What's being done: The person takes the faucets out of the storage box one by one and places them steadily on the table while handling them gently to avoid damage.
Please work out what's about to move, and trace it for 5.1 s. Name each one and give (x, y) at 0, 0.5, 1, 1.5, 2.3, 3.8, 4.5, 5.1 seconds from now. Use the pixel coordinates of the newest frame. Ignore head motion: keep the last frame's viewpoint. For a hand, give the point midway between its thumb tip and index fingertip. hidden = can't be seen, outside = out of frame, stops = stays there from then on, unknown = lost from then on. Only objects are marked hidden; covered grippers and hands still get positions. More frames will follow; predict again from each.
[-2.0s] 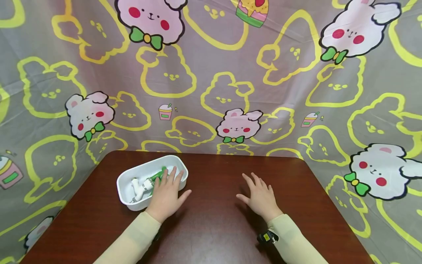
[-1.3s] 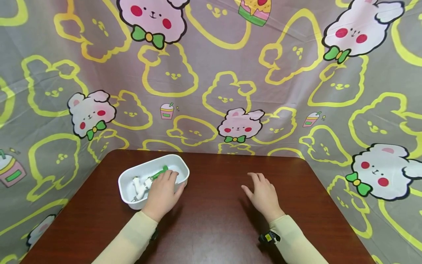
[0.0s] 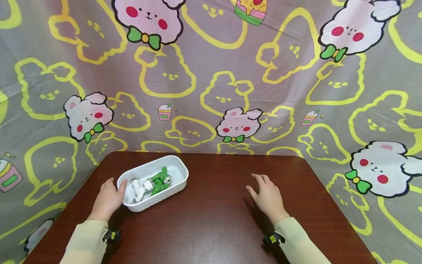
white plastic storage box: (152, 183) (153, 183) (153, 183) (152, 183) (155, 183) (173, 180) (183, 179) (189, 177)
white faucet: (141, 190) (141, 190) (141, 190) (141, 190) (144, 189) (159, 185) (170, 182) (176, 181)
left hand: (116, 180) (117, 183) (116, 186) (116, 187) (120, 185) (140, 181) (151, 179) (157, 178)
right hand: (250, 181) (252, 181) (252, 181) (252, 182) (249, 180) (235, 174) (229, 174) (225, 173)

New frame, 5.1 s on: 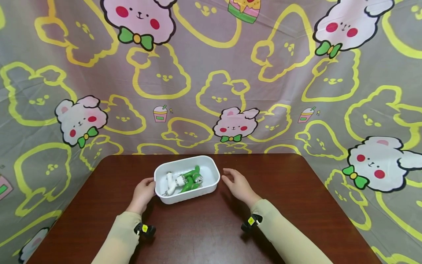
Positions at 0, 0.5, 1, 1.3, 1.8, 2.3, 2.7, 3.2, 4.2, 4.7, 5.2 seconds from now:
white plastic storage box: (187, 179) (191, 179) (196, 178) (197, 178) (197, 178) (198, 178) (199, 179) (202, 179) (206, 180) (208, 182) (210, 185)
white faucet: (173, 183) (178, 182) (183, 182) (184, 182) (184, 182) (184, 181) (185, 181) (188, 181) (193, 182) (194, 184) (195, 186)
left hand: (154, 181) (159, 180) (164, 182) (165, 182) (166, 183) (166, 184) (167, 183) (169, 185) (173, 187) (175, 188) (176, 191)
right hand: (223, 174) (225, 171) (228, 170) (227, 170) (228, 173) (228, 174) (230, 175) (232, 176) (237, 182) (239, 185) (241, 188)

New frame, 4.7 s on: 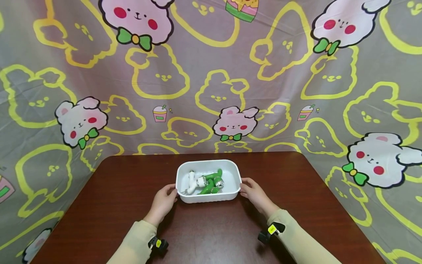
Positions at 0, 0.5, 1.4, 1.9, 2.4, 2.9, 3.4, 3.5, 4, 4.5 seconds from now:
white plastic storage box: (208, 181) (210, 183) (211, 187) stops
white faucet: (194, 183) (195, 185) (197, 188) stops
left hand: (176, 188) (176, 190) (177, 193) (177, 195) (177, 196) (177, 197) (178, 196) (179, 194) (183, 193) (188, 194)
right hand: (239, 183) (241, 186) (243, 191) (244, 193) (244, 194) (245, 193) (245, 190) (246, 188) (251, 182) (246, 179)

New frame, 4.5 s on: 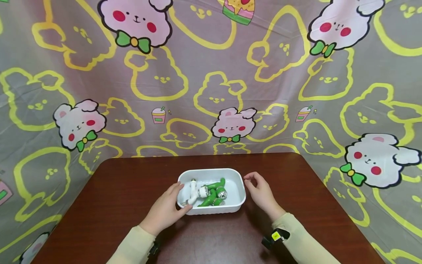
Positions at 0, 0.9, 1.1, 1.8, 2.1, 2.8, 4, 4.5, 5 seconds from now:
right hand: (245, 180) (225, 180) (221, 182) (212, 186) (210, 186) (203, 190) stops

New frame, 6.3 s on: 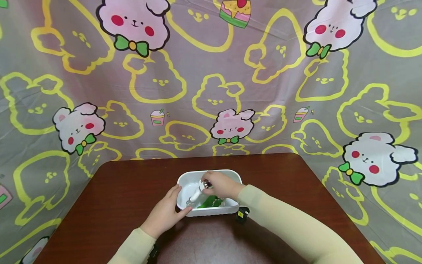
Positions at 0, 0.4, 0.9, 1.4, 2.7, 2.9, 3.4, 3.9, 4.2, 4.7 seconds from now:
white faucet: (200, 189) (205, 187) (215, 182) (225, 175) (252, 166) (253, 166) (252, 169) (251, 170) (251, 172) (251, 174)
right hand: (201, 187) (206, 184) (217, 181) (230, 176) (257, 167) (257, 168) (255, 170) (253, 171) stops

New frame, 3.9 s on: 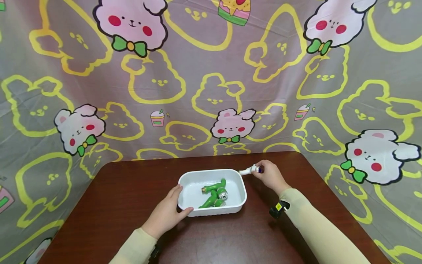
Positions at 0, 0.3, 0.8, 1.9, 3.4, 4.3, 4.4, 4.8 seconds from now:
white faucet: (253, 169) (252, 171) (252, 173) (253, 175) (254, 177) stops
right hand: (254, 171) (254, 171) (254, 173) (257, 178) (258, 184) (256, 173) (256, 172) (248, 171)

